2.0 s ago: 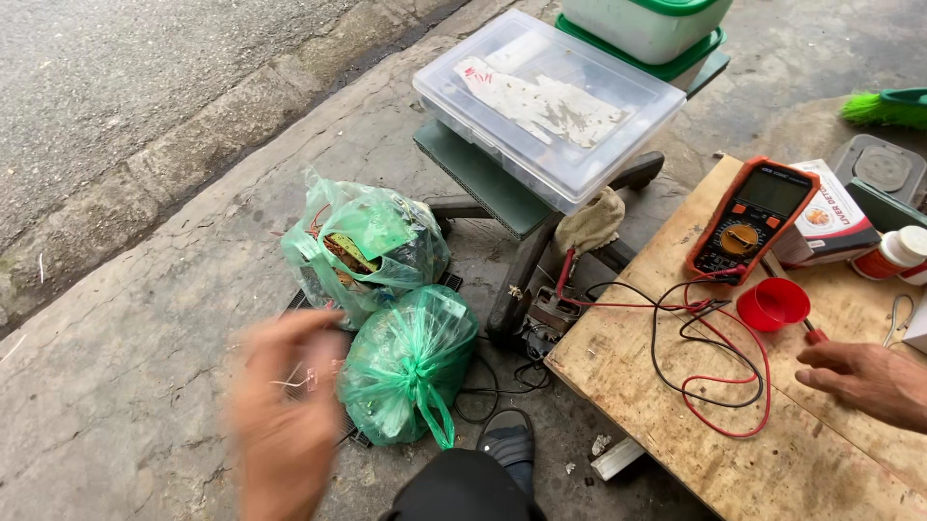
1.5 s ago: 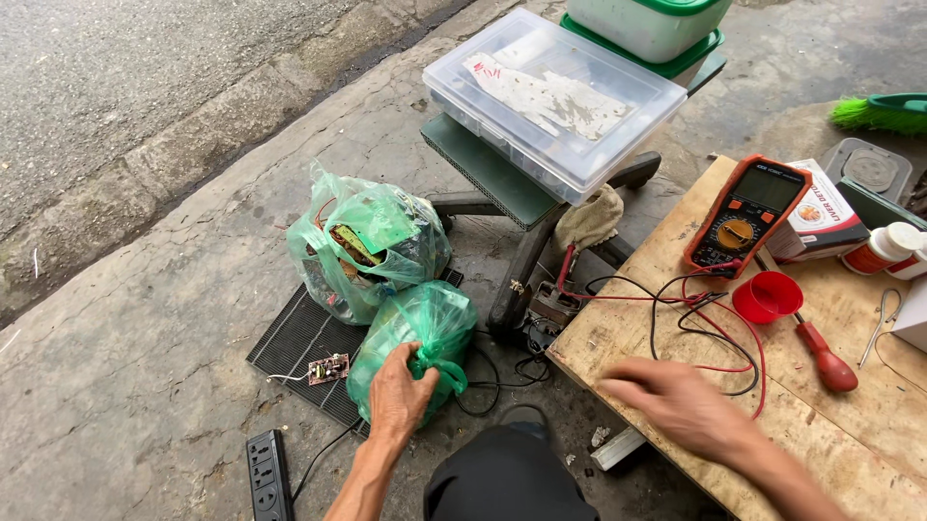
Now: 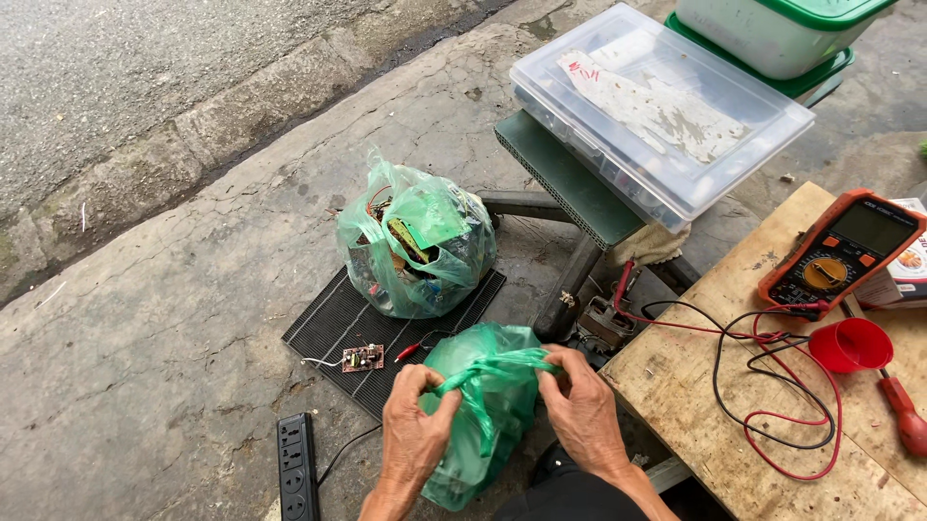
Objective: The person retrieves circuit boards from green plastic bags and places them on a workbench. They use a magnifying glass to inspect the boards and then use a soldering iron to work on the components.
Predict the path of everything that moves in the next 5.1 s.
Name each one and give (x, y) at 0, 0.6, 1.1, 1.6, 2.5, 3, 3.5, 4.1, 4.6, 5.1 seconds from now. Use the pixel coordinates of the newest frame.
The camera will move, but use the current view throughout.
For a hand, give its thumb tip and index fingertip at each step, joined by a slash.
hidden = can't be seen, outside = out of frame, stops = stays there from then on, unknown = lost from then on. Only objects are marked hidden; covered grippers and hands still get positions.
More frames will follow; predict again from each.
green plastic bag with tie handles: (478, 410) (461, 403) (458, 424) (470, 393) (442, 398) (442, 402) (443, 399) (448, 401) (447, 410) (444, 409)
white circuit board with large heatsink: hidden hidden (450, 440) (450, 440) (450, 440) (453, 407) (463, 403) (462, 415) (453, 428) (443, 439)
left hand: (453, 400)/(442, 406) (364, 405)/(397, 407) (377, 469)/(410, 444) (369, 482)/(391, 474) (413, 447)/(382, 420) (381, 449)/(426, 421) (470, 422)/(444, 430) (434, 400)/(433, 416) (449, 473)/(412, 423) (429, 436)/(431, 432)
right hand: (541, 380)/(537, 374) (536, 396)/(523, 402) (501, 418)/(477, 418) (545, 361)/(550, 345) (525, 374)/(519, 345) (514, 381)/(502, 326) (528, 385)/(514, 366) (538, 395)/(507, 363) (513, 395)/(481, 350) (515, 395)/(488, 367)

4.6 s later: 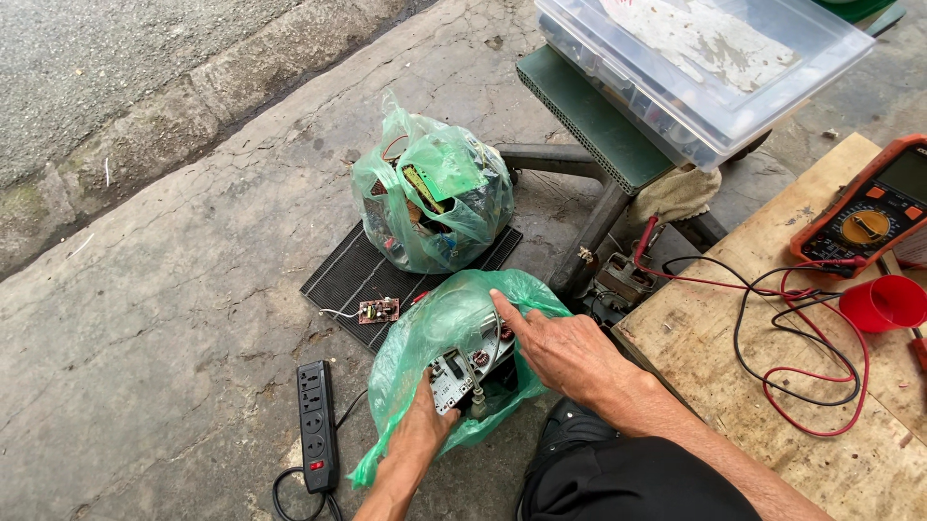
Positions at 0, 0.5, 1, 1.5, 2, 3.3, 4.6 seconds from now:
green plastic bag with tie handles: (461, 359) (457, 356) (479, 347) (472, 348) (496, 296) stops
white circuit board with large heatsink: (466, 363) (457, 359) (449, 399) (455, 444) (516, 423) outside outside
grey power cord with plug: (485, 369) (485, 369) (485, 369) (485, 369) (498, 320) hidden (587, 292)
left hand: (462, 422)/(426, 375) (442, 384)/(444, 381) (390, 318)/(387, 340) (434, 313)/(417, 326) (478, 323)/(461, 339) (723, 423)/(774, 410) (917, 472)/(899, 442)
right hand: (527, 348)/(496, 301) (529, 346)/(503, 319) (546, 349)/(548, 353) (524, 363)/(519, 353) (489, 347)/(498, 365) (911, 332)/(909, 275) outside

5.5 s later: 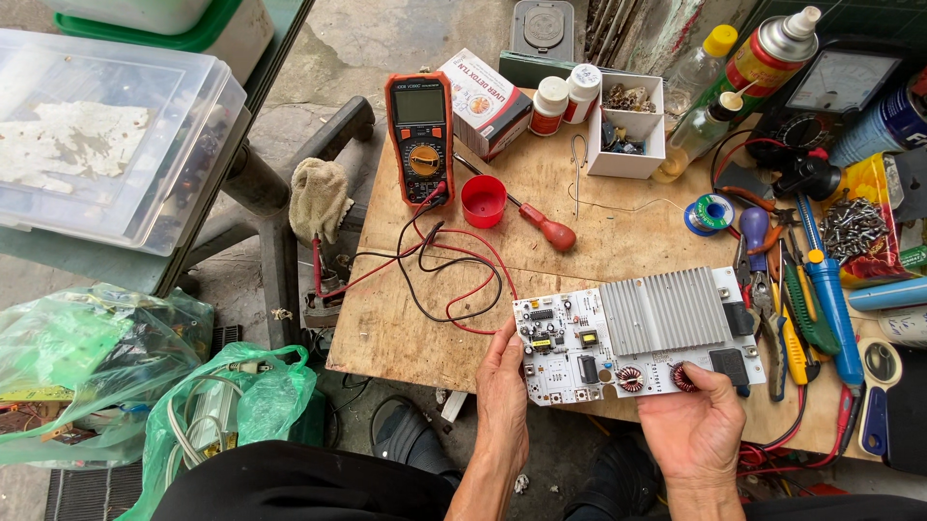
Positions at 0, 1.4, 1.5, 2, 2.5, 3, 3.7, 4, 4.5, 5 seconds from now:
white circuit board with large heatsink: (637, 337) (630, 339) (629, 339) (631, 338) (625, 338) (624, 337) (610, 371) (613, 360) (590, 303) (607, 313)
left hand: (520, 345)/(523, 320) (514, 351)/(515, 325) (514, 351)/(514, 325) (523, 339)/(514, 325) (540, 353)/(503, 325) (544, 351)/(500, 322) (565, 344)/(551, 325) (576, 362)/(572, 353) (556, 334)/(550, 329) (537, 316)/(535, 310)
right hand: (690, 375)/(699, 326) (677, 374)/(680, 330) (677, 374)/(680, 328) (678, 374)/(682, 328) (667, 379)/(670, 334) (664, 378)/(667, 332) (605, 317)/(590, 312) (567, 294)/(568, 273) (702, 287)/(724, 300) (643, 370)/(658, 307)

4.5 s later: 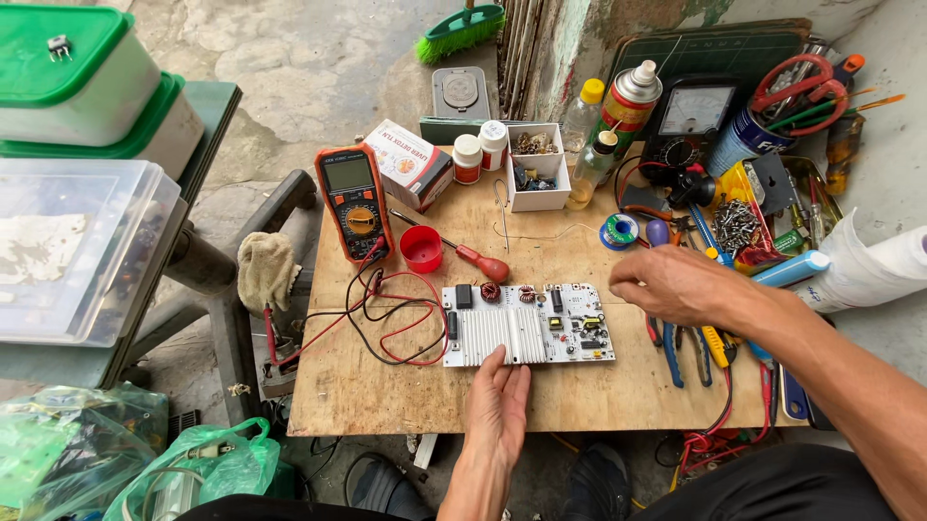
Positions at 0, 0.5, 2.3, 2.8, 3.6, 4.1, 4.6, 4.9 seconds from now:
white circuit board with large heatsink: (527, 324) (534, 329) (529, 323) (522, 313) (509, 319) stops
white and red cardboard box: (408, 164) (408, 164) (408, 164) (408, 164) (408, 164) (408, 164) (391, 138) (466, 124)
left hand: (502, 358)/(499, 355) (472, 342)/(474, 338) (495, 384)/(506, 292) (500, 376)/(491, 287) (480, 386)/(467, 303) (461, 388)/(450, 315) (423, 401)/(417, 325) (460, 366)/(431, 308)
right hand: (615, 294)/(636, 302) (588, 379)/(592, 319) unknown

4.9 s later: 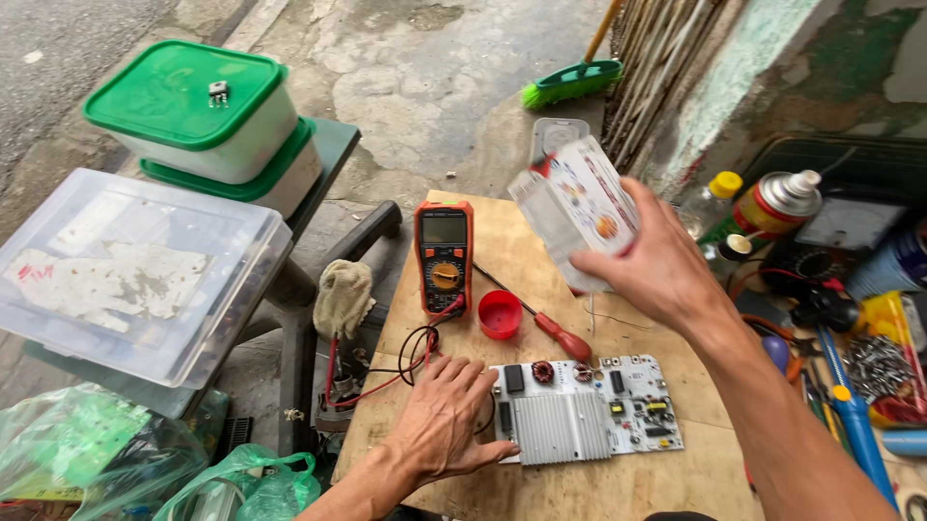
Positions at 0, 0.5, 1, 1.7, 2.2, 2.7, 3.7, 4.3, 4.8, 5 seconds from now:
green plastic bag with tie handles: (239, 489) (239, 489) (239, 489) (239, 489) (239, 489) (239, 489) outside outside stops
white circuit board with large heatsink: (585, 410) (587, 404) (577, 371) (623, 394) (601, 371) stops
white and red cardboard box: (578, 210) (673, 498) (636, 470) hidden hidden outside hidden hidden hidden hidden
left hand: (521, 462)/(499, 387) (562, 477)/(577, 372) (559, 454)/(558, 343) (609, 480)/(623, 348) (403, 475)/(401, 445) outside outside outside outside outside
right hand: (579, 270)/(626, 189) outside/(709, 477) (679, 518)/(647, 450) (718, 436)/(705, 423) (766, 442)/(773, 427) (424, 440)/(420, 448) outside outside outside outside

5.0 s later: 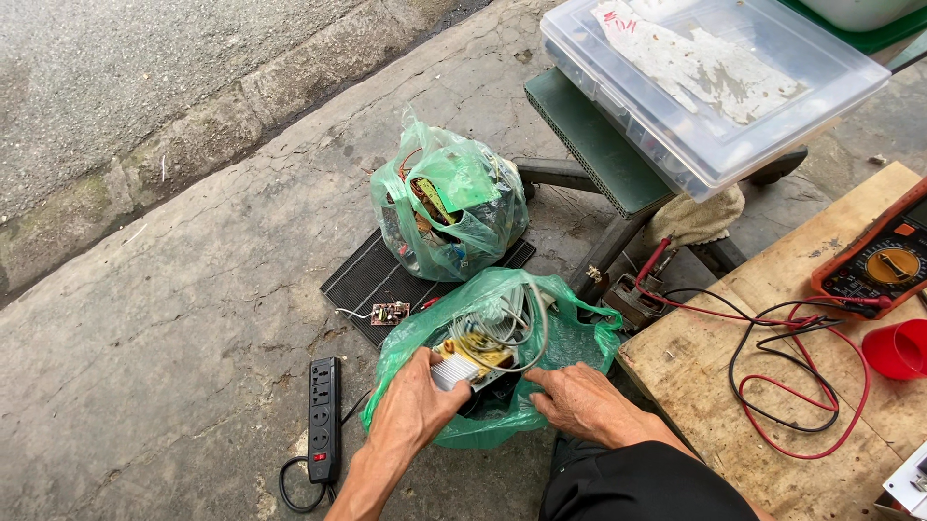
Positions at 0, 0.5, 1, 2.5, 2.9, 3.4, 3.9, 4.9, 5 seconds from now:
yellow circuit board with small heatsink: (469, 362) (462, 347) (469, 362) (459, 362) (459, 361) (458, 361) (458, 361) (401, 358) (412, 359)
left hand: (465, 390)/(443, 377) (417, 357)/(432, 384) (464, 408)/(449, 373) (433, 406)/(413, 368) (432, 406)/(410, 366) (430, 404)/(409, 365) (429, 403)/(412, 369) (372, 351)/(352, 319) (372, 345)/(360, 321)

